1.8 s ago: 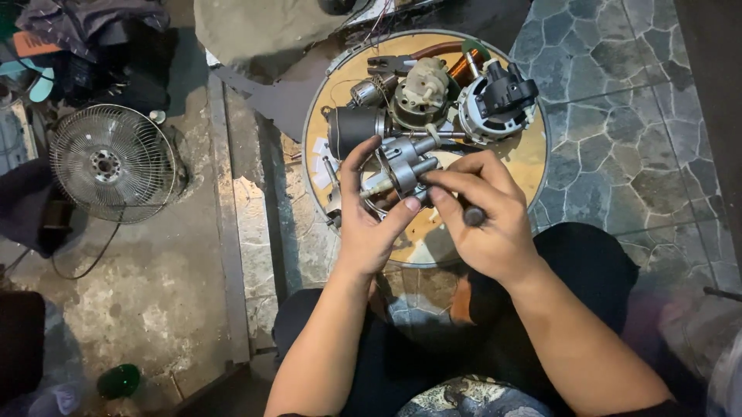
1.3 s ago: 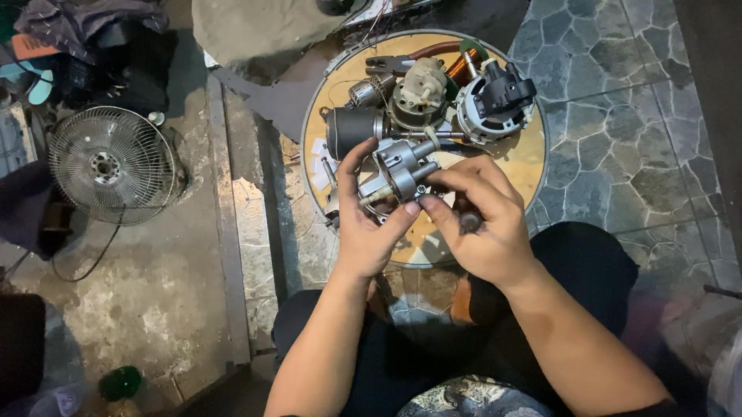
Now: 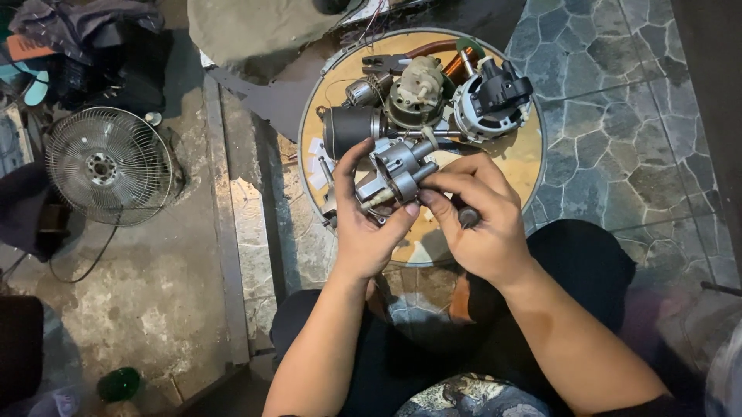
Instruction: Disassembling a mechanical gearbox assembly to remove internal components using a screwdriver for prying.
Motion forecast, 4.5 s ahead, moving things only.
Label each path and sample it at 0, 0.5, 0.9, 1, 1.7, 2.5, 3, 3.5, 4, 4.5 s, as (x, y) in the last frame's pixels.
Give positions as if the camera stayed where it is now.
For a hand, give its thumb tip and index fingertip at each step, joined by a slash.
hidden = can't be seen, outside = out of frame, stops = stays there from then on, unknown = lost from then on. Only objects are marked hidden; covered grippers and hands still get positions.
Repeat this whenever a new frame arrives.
left hand: (406, 205)/(356, 145) (408, 206)/(358, 144) (408, 205)/(358, 144) (407, 205)/(357, 143) (410, 204)/(362, 143) (408, 204)/(362, 143) (407, 205)/(362, 144) (400, 206)/(352, 151) (413, 216)/(361, 146) (415, 218)/(366, 151)

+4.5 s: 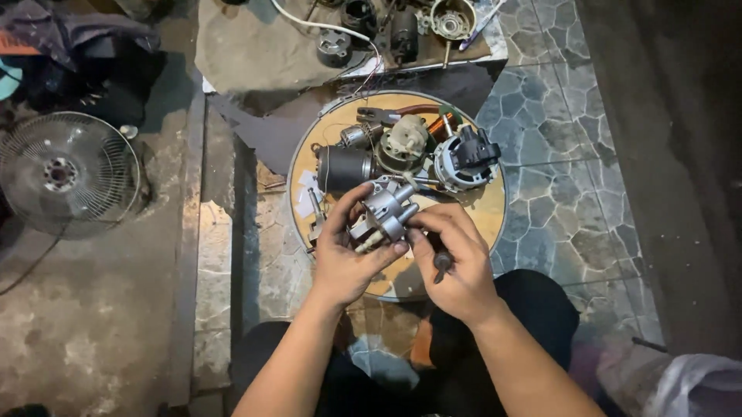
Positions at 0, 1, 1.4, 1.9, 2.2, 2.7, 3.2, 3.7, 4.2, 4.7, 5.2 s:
silver metal gearbox housing: (384, 213) (363, 191) (363, 192) (364, 194) (363, 195) (365, 195) (362, 192) (363, 194) (343, 192) (271, 186) (303, 187)
dark-handled screwdriver: (442, 259) (434, 221) (440, 219) (433, 220) (442, 215) (438, 219) (434, 218) (432, 219) (464, 206) (437, 204) (440, 211)
left hand: (401, 249)/(361, 185) (382, 223)/(344, 174) (381, 223)/(342, 176) (378, 225)/(341, 175) (379, 224)/(338, 176) (382, 223)/(339, 177) (380, 222)/(337, 174) (379, 223)/(337, 177) (361, 218)/(312, 167) (267, 201)/(239, 171) (311, 210)/(263, 173)
right hand: (416, 227)/(410, 219) (395, 199)/(391, 190) (401, 196)/(392, 192) (392, 209)/(391, 194) (397, 198)/(393, 193) (399, 199)/(393, 192) (399, 196)/(391, 190) (398, 198)/(394, 190) (419, 207)/(420, 194) (425, 210)/(426, 195) (431, 213)/(429, 200)

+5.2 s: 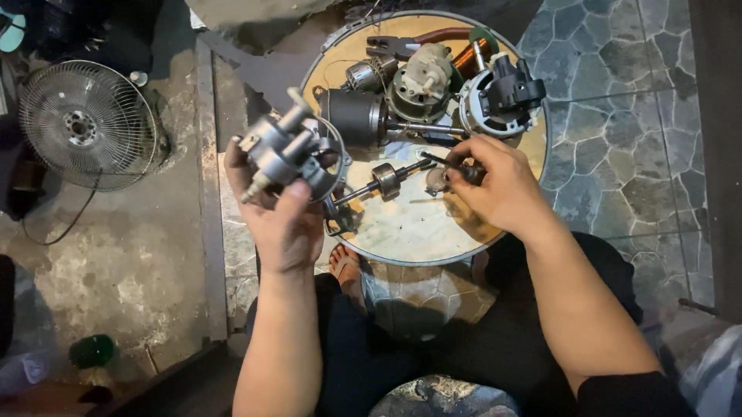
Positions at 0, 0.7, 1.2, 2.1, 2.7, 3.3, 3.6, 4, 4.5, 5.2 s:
silver metal gearbox housing: (290, 154) (314, 158) (321, 158) (364, 178) (383, 159) (384, 176) (376, 180) (378, 184) (379, 187) (371, 178)
dark-handled screwdriver: (464, 170) (463, 199) (443, 202) (508, 158) (478, 186) (488, 165) (474, 184) (461, 207) (472, 207) (457, 198)
left hand: (300, 181)/(240, 138) (336, 197)/(268, 136) (333, 193)/(275, 133) (358, 214)/(339, 153) (379, 199)/(339, 140) (402, 223)/(342, 130) (380, 209)/(359, 156) (382, 214)/(369, 164) (375, 218)/(368, 169) (350, 193)/(364, 163)
right hand: (453, 172)/(451, 157) (469, 211)/(455, 193) (452, 219)/(436, 193) (450, 170)/(442, 143) (413, 207)/(418, 167) (427, 179)/(432, 147) (414, 179)/(419, 162) (429, 193)/(419, 176) (423, 205)/(423, 180) (411, 201)/(411, 167)

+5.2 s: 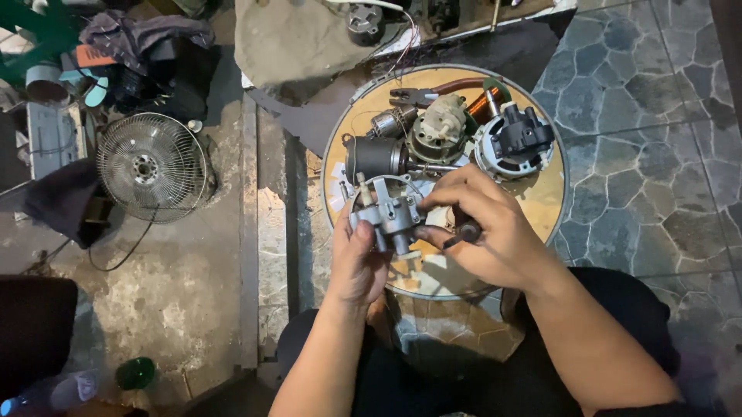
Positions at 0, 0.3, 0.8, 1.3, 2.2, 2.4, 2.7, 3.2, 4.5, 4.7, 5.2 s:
left hand: (368, 226)/(382, 199) (373, 228)/(383, 196) (367, 233)/(383, 196) (372, 233)/(378, 199) (376, 235)/(377, 201) (368, 231)/(371, 198) (374, 233)/(373, 198) (373, 233)/(371, 198) (379, 235)/(374, 195) stops
right hand: (423, 234)/(423, 203) (431, 229)/(423, 211) (418, 237)/(424, 211) (420, 231)/(423, 211) (426, 226)/(426, 209) (427, 230)/(414, 201) (438, 224)/(420, 207) (425, 231)/(425, 198) (439, 219)/(423, 206) (421, 233)/(422, 202) (425, 227)/(427, 207)

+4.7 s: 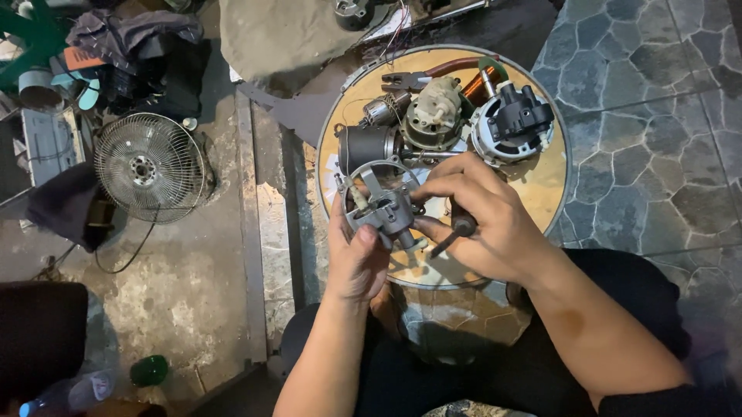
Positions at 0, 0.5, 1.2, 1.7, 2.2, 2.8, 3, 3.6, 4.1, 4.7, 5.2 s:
silver metal gearbox housing: (381, 204) (384, 206) (380, 205) (380, 205) (364, 198) (363, 215) (372, 215) (394, 215) stops
dark-handled screwdriver: (461, 227) (463, 225) (460, 223) (460, 223) (507, 210) (476, 222) (500, 212) (469, 222) (467, 220) (462, 230) (453, 236)
left hand: (371, 229)/(368, 190) (376, 232)/(370, 190) (371, 230)/(369, 189) (372, 230)/(365, 191) (353, 223)/(347, 185) (341, 238)/(344, 193) (349, 239)/(359, 196) (403, 253)/(390, 201) (394, 248)/(387, 193) (398, 254)/(386, 203) (400, 262)/(380, 208)
right hand: (417, 225)/(416, 193) (421, 218)/(421, 199) (423, 218)/(419, 197) (417, 218)/(417, 197) (459, 205)/(460, 190) (472, 227)/(468, 214) (441, 209)/(442, 191) (434, 228)/(425, 199) (436, 214)/(420, 192) (448, 217)/(425, 196) (442, 220)/(428, 196)

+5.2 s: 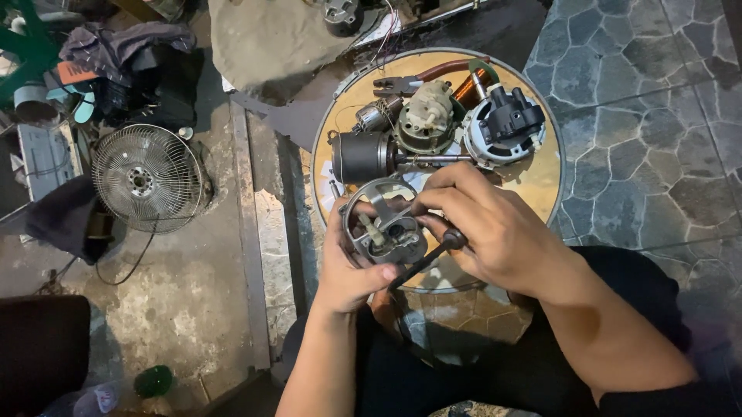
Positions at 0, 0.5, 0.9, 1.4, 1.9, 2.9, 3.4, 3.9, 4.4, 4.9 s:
silver metal gearbox housing: (385, 224) (384, 235) (388, 201) (366, 189) (370, 193) (358, 193) (307, 188) (319, 191) (343, 191) (341, 194)
dark-handled screwdriver: (448, 242) (457, 234) (479, 191) (443, 226) (442, 243) (449, 199) (448, 218) (447, 219) (457, 220) (443, 221)
left hand: (395, 271)/(374, 216) (345, 243)/(388, 218) (328, 226)/(360, 193) (380, 216)/(356, 191) (392, 224)/(364, 203) (371, 223)/(344, 185) (337, 210)/(296, 199) (351, 217)/(304, 201) (367, 222)/(323, 214) (361, 223)/(320, 213)
right hand: (436, 227)/(421, 203) (424, 238)/(412, 219) (428, 206)/(425, 191) (394, 217)/(396, 206) (405, 213)/(400, 203) (434, 235)/(437, 197) (447, 235)/(440, 203) (445, 234)/(435, 208) (452, 233)/(453, 216) (446, 223)/(461, 229)

